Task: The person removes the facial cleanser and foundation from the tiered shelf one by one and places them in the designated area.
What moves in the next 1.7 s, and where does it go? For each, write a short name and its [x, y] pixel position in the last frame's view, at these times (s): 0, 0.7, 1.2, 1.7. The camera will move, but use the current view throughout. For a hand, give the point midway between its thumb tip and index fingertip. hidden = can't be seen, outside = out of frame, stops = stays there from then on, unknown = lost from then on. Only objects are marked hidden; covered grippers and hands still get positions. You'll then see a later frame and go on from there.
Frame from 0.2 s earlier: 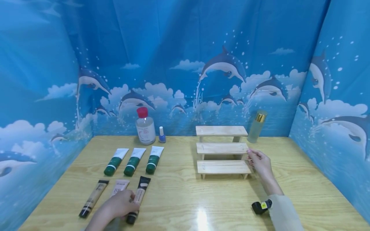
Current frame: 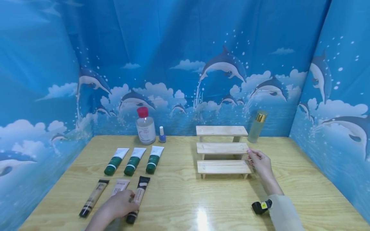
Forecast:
left hand: [137, 203] [134, 204] [132, 202] [139, 187]

